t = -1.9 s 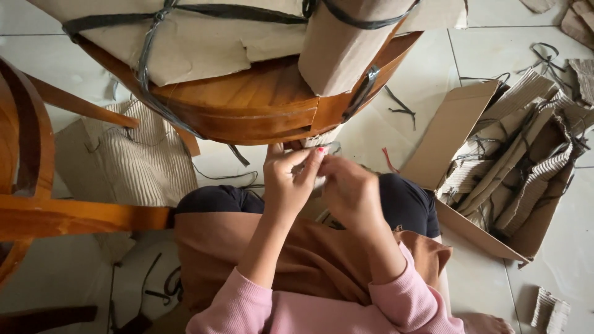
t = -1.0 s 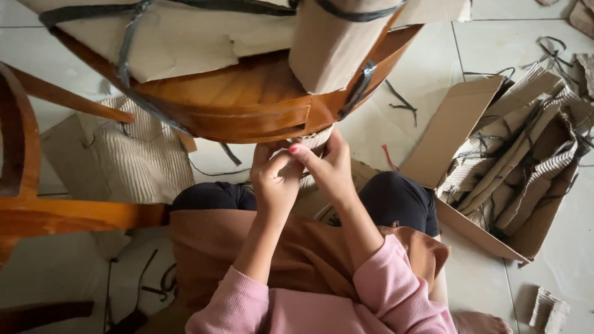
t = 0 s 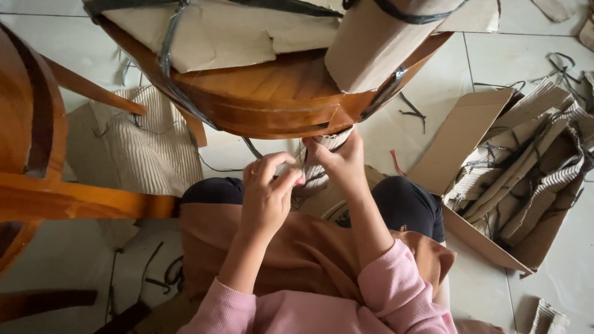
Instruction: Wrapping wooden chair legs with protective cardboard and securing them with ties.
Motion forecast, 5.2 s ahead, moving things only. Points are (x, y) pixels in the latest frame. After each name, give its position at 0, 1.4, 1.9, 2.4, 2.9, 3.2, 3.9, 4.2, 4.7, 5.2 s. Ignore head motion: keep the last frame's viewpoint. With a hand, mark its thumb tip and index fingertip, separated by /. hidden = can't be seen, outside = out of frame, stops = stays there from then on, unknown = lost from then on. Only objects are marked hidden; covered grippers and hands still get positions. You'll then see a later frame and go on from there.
wide black plastic tie: (302, 163) (337, 143) (346, 147) (331, 158) (333, 148) (334, 150) (326, 148) (329, 154) (329, 157) (324, 150)
left hand: (300, 176)/(300, 180) (326, 166)/(346, 143) (350, 154)/(354, 141) (337, 151)/(344, 152) (335, 149)/(335, 144) (336, 144)/(337, 141) (321, 160)/(335, 167) (325, 159)/(327, 160) (295, 163)/(295, 163) (280, 154)/(275, 152)
right hand: (301, 145)/(322, 121) (349, 143)/(352, 131) (344, 179)/(331, 177) (349, 157)/(335, 150) (339, 154)/(331, 161) (339, 154)/(330, 157) (340, 153)/(337, 163) (333, 166)/(336, 160) (331, 158)/(340, 152) (348, 137)/(349, 143)

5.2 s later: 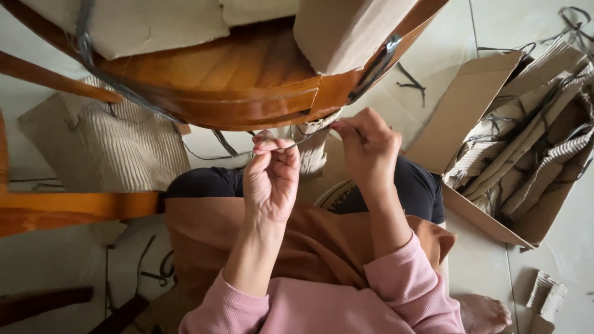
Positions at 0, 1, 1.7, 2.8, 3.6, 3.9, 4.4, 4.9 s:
wide black plastic tie: (311, 135) (320, 135) (305, 150) (311, 133) (303, 129) (306, 131) stops
left hand: (259, 141)/(255, 139) (314, 141)/(316, 152) (301, 130)/(301, 136) (310, 139)/(312, 131) (304, 136)/(296, 135) (305, 137)/(282, 131) (309, 145)/(278, 111) (295, 143)/(270, 137)
right hand: (338, 120)/(339, 128) (333, 123)/(336, 127) (316, 167)/(309, 163) (315, 142)/(311, 144) (321, 135)/(308, 135) (320, 133)/(312, 133) (318, 138)/(311, 139) (322, 134)/(314, 140)

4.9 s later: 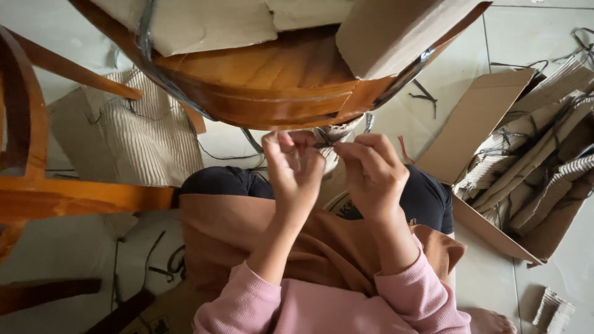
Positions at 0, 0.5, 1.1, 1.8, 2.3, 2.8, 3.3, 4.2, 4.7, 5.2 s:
wide black plastic tie: (329, 142) (330, 140) (332, 113) stops
thin black plastic tie: hidden hidden hidden (285, 170) (285, 170) (277, 176) (316, 175) (389, 140) (338, 127) (331, 130)
left hand: (317, 150)/(295, 143) (303, 142)/(281, 139) (304, 212)/(298, 206) (307, 228)/(306, 234) (311, 232)/(309, 237) (319, 230)/(309, 227) (306, 181)/(309, 170) (295, 161)/(299, 161) (319, 137)/(306, 128) (314, 127)/(300, 102)
right hand: (345, 141)/(337, 147) (353, 131)/(357, 132) (304, 167)/(330, 150) (311, 143)/(323, 132) (307, 181)/(325, 185) (283, 178)/(285, 177) (337, 182)/(335, 182) (398, 150)/(405, 155) (343, 124)/(339, 121) (343, 117)/(337, 127)

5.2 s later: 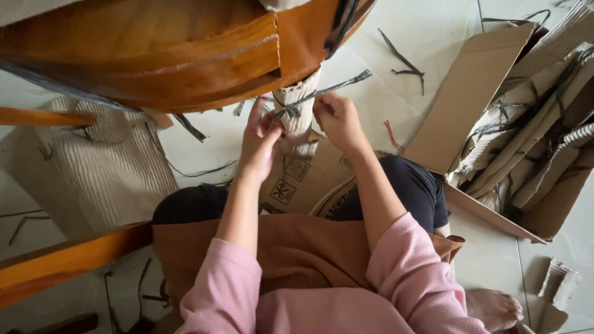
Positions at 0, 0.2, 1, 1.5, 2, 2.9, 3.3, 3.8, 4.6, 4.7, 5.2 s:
thin black plastic tie: (306, 121) (309, 123) (310, 140) (313, 138) (305, 136) (305, 140) (303, 138) (309, 132) stops
left hand: (286, 120)/(268, 92) (287, 117)/(271, 85) (292, 134)/(302, 133) (301, 137)/(309, 137) (302, 133)/(305, 130) (290, 139)/(292, 134) (297, 138)/(302, 141) (299, 141)/(300, 140) (313, 138)/(317, 135) (310, 136)/(313, 130) (309, 136)/(296, 139)
right hand: (318, 104)/(313, 116) (323, 96)/(316, 102) (318, 133)/(320, 131) (309, 144)/(308, 142) (312, 137)/(308, 139) (314, 136)/(313, 137) (307, 136)/(304, 132) (314, 118)/(314, 113) (311, 125)/(313, 122) (311, 126)/(315, 122) (324, 139)/(312, 137)

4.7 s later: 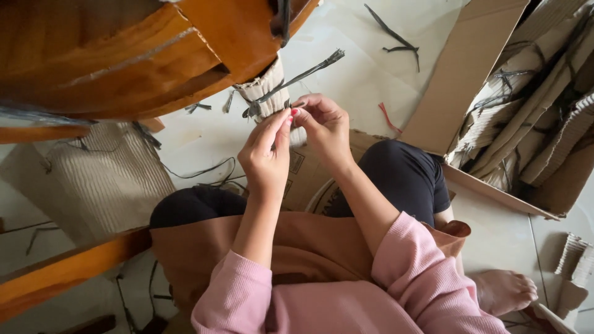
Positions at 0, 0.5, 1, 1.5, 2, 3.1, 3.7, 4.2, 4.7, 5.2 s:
thin black plastic tie: (293, 110) (285, 111) (295, 114) (291, 113) (293, 110) (284, 112) (286, 117) (286, 115) (284, 119) (272, 115)
left hand: (288, 119)/(289, 113) (288, 119)/(274, 124) (291, 121)/(275, 116) (290, 116)/(265, 109) (289, 119)/(266, 109) (285, 122)/(260, 118) (283, 120)/(261, 120) (288, 123)/(268, 115) (285, 122)/(266, 115) (263, 144)/(243, 130)
right hand: (292, 109)/(296, 104) (297, 121)/(287, 120) (296, 106)/(300, 103) (292, 115)/(295, 114) (298, 112)/(299, 109) (297, 113)/(286, 112) (290, 115)/(285, 117) (292, 115)/(289, 117) (289, 120)/(290, 121) (304, 123)/(309, 112)

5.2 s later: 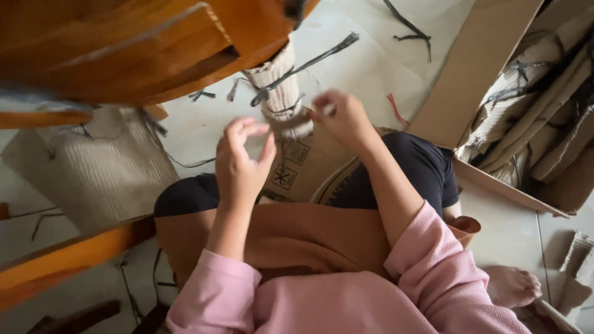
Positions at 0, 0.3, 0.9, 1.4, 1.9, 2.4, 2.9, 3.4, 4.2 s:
thin black plastic tie: hidden hidden (238, 167) (245, 159) (219, 147) (265, 162) (310, 94) (305, 76) (251, 103)
left hand: (272, 136)/(252, 122) (276, 199)/(276, 196) (282, 218)/(281, 222) (284, 228)/(282, 230) (287, 213)/(292, 209) (272, 161)/(277, 155) (286, 169)/(286, 163) (262, 134)/(261, 129) (232, 111)/(233, 99)
right hand: (312, 116)/(316, 105) (307, 154)/(320, 147) (266, 172)/(269, 166) (257, 160)/(260, 155) (246, 154)/(244, 158) (282, 174)/(280, 173) (343, 110)/(342, 114) (323, 86)/(325, 72) (300, 88)/(297, 75)

